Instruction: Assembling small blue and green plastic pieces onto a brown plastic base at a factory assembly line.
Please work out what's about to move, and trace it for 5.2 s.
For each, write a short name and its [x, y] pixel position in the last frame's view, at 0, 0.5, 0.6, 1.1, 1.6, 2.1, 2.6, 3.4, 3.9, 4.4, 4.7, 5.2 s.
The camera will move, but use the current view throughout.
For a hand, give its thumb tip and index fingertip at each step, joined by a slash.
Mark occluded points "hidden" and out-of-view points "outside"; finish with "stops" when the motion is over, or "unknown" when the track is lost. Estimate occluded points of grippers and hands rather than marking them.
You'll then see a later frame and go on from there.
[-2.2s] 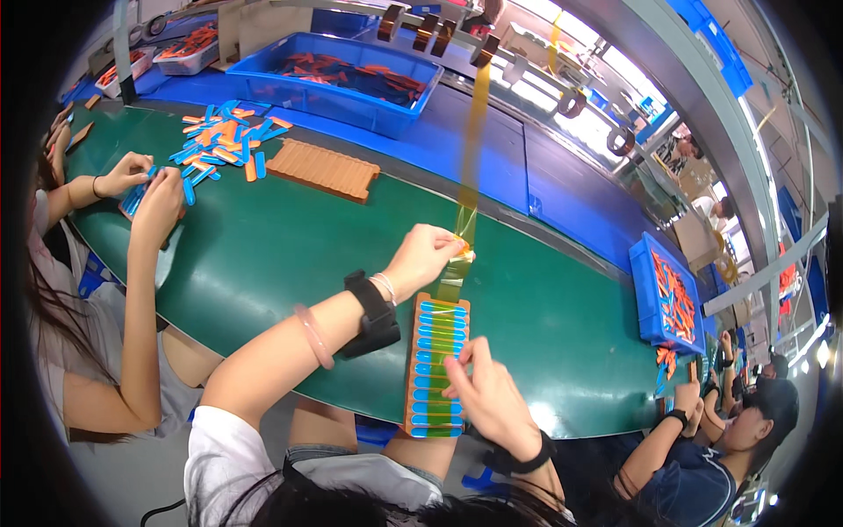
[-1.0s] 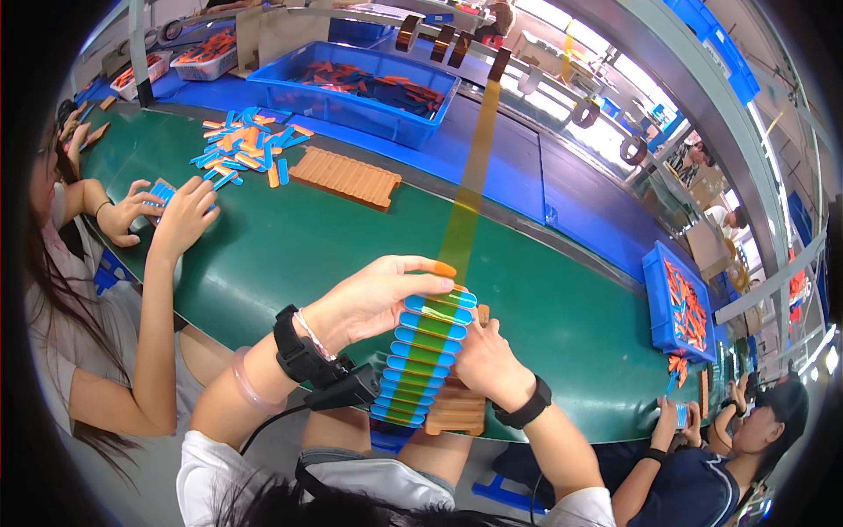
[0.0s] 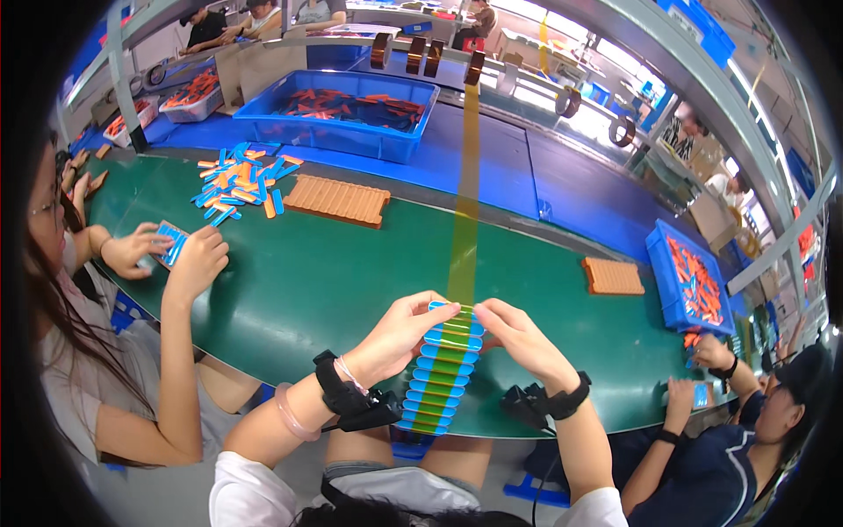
yellow tape strip with blue pieces: [444, 366] [475, 360] [483, 383] [460, 427] [453, 426] [445, 427] [455, 425] [457, 426] [458, 418] [453, 420] stops
left hand: [456, 305]/[457, 315] [490, 303]/[483, 313] [483, 373]/[474, 377] [448, 428]/[449, 424] [435, 410]/[442, 419] [427, 402]/[431, 419] [428, 390]/[440, 400] [441, 404]/[450, 406] [441, 402]/[449, 403] [450, 426]/[455, 416] stops
right hand: [482, 310]/[474, 317] [505, 304]/[499, 319] [493, 372]/[489, 377] [470, 432]/[472, 430] [476, 423]/[468, 424] [460, 432]/[458, 428] [468, 429]/[466, 426] [474, 425]/[474, 424] [474, 413]/[475, 416] [463, 430]/[460, 426] stops

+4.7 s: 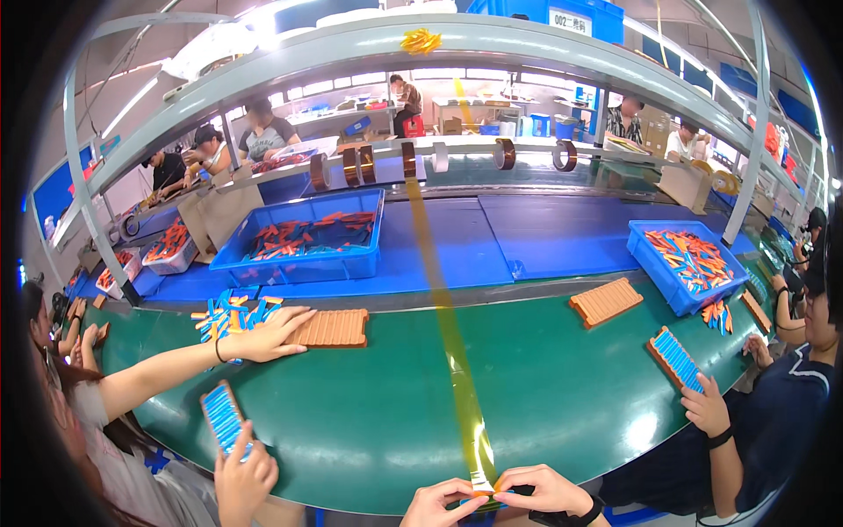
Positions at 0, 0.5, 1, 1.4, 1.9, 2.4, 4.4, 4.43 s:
brown ridged plastic tray: [677, 362] [677, 362] [677, 362] [677, 362] [599, 410] [492, 457] [472, 443] [472, 443]
yellow tape strip with blue pieces: [483, 495] [484, 497] [481, 500] [472, 507] [477, 510] outside [471, 456] [472, 455]
left hand: [484, 500]/[484, 492] [483, 501]/[482, 495] [482, 502]/[481, 498] [472, 505]/[473, 500] [473, 504]/[473, 501] [393, 519]/[392, 516] [456, 516]/[485, 499] [456, 516]/[486, 500]
right hand: [499, 501]/[497, 497] [499, 500]/[498, 496] [499, 502]/[498, 498] [533, 517]/[539, 504] [585, 474]/[646, 416] [473, 522]/[534, 464] [524, 480]/[535, 473] [521, 477]/[532, 467]

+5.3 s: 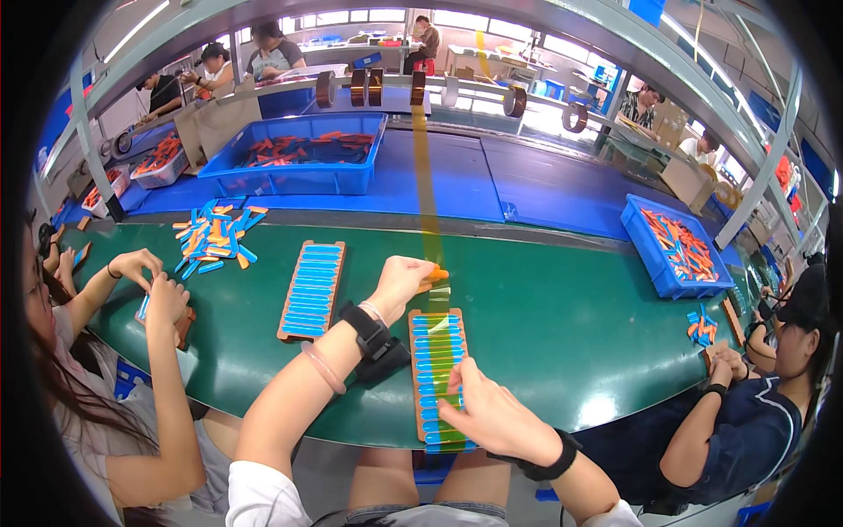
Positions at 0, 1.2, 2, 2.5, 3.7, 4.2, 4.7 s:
brown ridged plastic tray: [440, 375] [444, 386] [598, 271] stops
brown ridged plastic tray: [312, 290] [312, 290] [314, 293] [348, 337] [437, 385] [442, 380] [442, 380]
yellow tape strip with blue pieces: [443, 377] [392, 367] [397, 386] [396, 381] [451, 464] [447, 444] [443, 414]
left hand: [434, 265]/[439, 273] [356, 277]/[383, 281] [304, 346]/[285, 306] [326, 397]/[318, 356] [430, 469]/[408, 414] [427, 464]/[412, 409] [417, 464]/[423, 460]
right hand: [442, 399]/[458, 380] [412, 373]/[438, 316] [589, 292]/[573, 272] [395, 322]/[403, 325] [466, 458]/[475, 442] [468, 447]/[487, 440] [472, 449]/[490, 442]

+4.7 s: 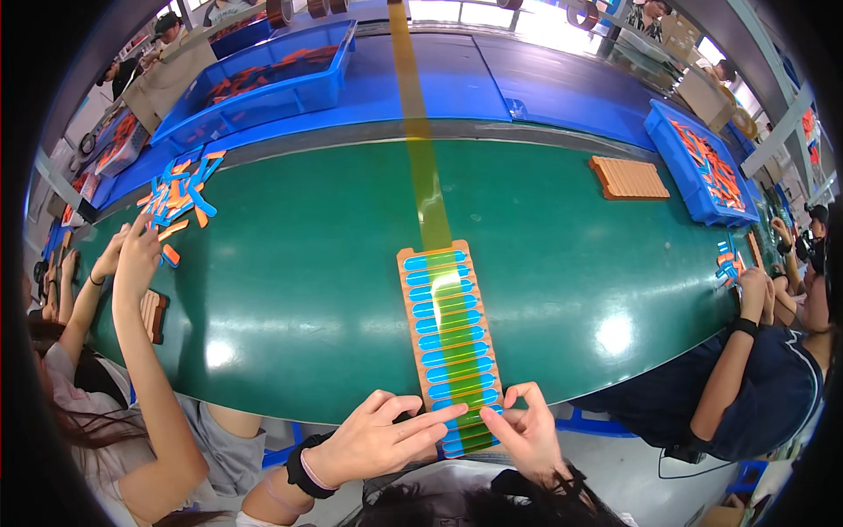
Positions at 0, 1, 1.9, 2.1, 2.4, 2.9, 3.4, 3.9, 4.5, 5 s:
brown ridged plastic tray: [449, 336] [449, 336] [449, 336] [449, 336] [449, 336] [449, 336] [444, 338] [280, 188] stops
yellow tape strip with blue pieces: [454, 362] [447, 338] [458, 332] [457, 334] [458, 334] [457, 331] [495, 330] [464, 340] [455, 348] [464, 399]
left hand: [426, 436]/[432, 433] [377, 411]/[404, 399] [434, 171]/[448, 178] [428, 182]/[440, 187] [426, 191]/[434, 194] [421, 118]/[457, 132] [457, 350]/[475, 288] [304, 189]/[275, 168] [446, 270]/[448, 283] [450, 408]/[451, 401]
right hand: [490, 413]/[512, 402] [468, 399]/[493, 373] [445, 322]/[467, 293] [436, 253]/[456, 232] [431, 226]/[452, 206] [480, 227]/[473, 214] [535, 224]/[503, 233] [473, 246]/[460, 267] [460, 265]/[463, 291] [471, 404]/[465, 404]

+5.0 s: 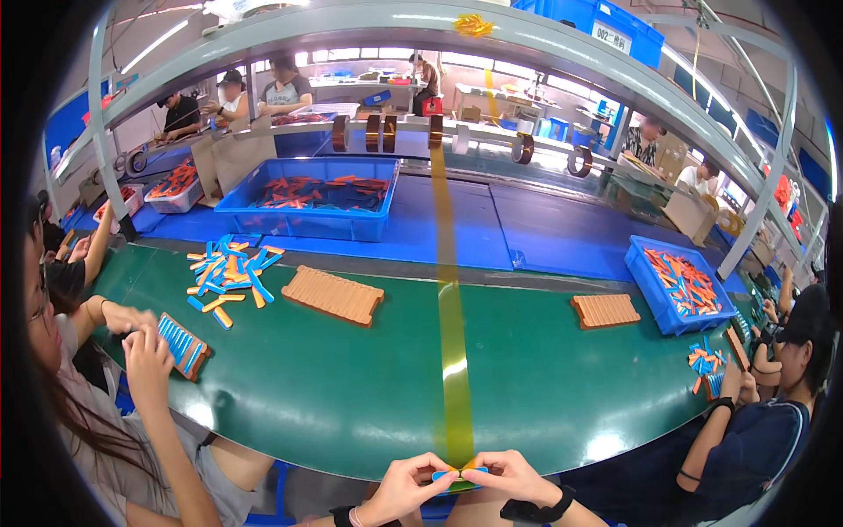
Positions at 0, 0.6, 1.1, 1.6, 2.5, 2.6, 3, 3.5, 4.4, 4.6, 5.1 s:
brown ridged plastic tray: [715, 385] [715, 385] [715, 385] [715, 385] [570, 399] [568, 400] [478, 423] [434, 411] [438, 420] [450, 443] [462, 436]
yellow tape strip with blue pieces: [460, 478] [457, 483] [453, 487] [451, 490] [450, 488] [447, 487] [392, 489] [438, 474] [466, 525] [457, 519] [456, 490]
left hand: [451, 477]/[451, 473] [454, 473]/[450, 468] [452, 474]/[445, 471] [447, 475]/[443, 472] [441, 475]/[440, 472] [439, 475]/[438, 472] [380, 471]/[380, 472] [435, 473]/[429, 473] [433, 487]/[415, 450] [437, 514]/[423, 472] [441, 506]/[435, 470]
right hand: [468, 475]/[462, 477] [467, 476]/[467, 476] [464, 474]/[462, 474] [464, 474]/[463, 474] [544, 462]/[610, 422] [544, 458]/[606, 418] [453, 491]/[518, 441] [442, 471]/[437, 460] [472, 515]/[471, 506] [481, 510]/[490, 495] [484, 500]/[500, 493]

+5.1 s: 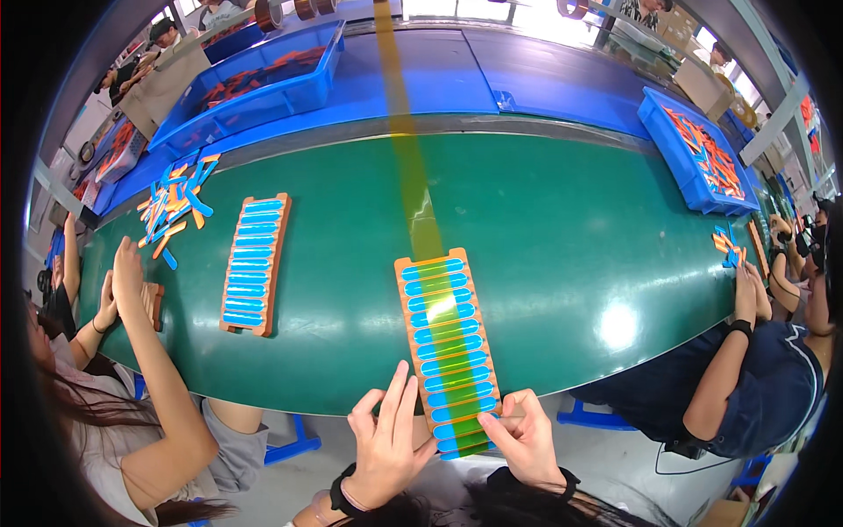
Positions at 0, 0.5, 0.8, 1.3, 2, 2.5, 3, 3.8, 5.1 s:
brown ridged plastic tray: [447, 340] [448, 341] [448, 341] [448, 341] [448, 341] [448, 341] [488, 322] [592, 159] [592, 159]
brown ridged plastic tray: [256, 265] [256, 265] [256, 265] [256, 265] [256, 265] [256, 265] [256, 265] [268, 271] [432, 344]
yellow tape strip with blue pieces: [457, 395] [450, 358] [452, 342] [455, 335] [458, 335] [457, 336] [412, 342] [410, 344] [459, 437]
left hand: [434, 431]/[417, 390] [426, 442]/[428, 443] [428, 439]/[431, 439] [430, 265]/[405, 223] [430, 202]/[432, 209] [423, 185]/[418, 217] [270, 325]/[247, 270] [262, 343]/[246, 312] [424, 424]/[398, 381]
right hand: [484, 422]/[504, 412] [486, 419]/[506, 411] [532, 390]/[553, 382] [467, 396]/[491, 373] [428, 243]/[449, 222] [511, 253]/[523, 208] [462, 305]/[444, 241] [401, 271]/[435, 260] [465, 440]/[472, 424]

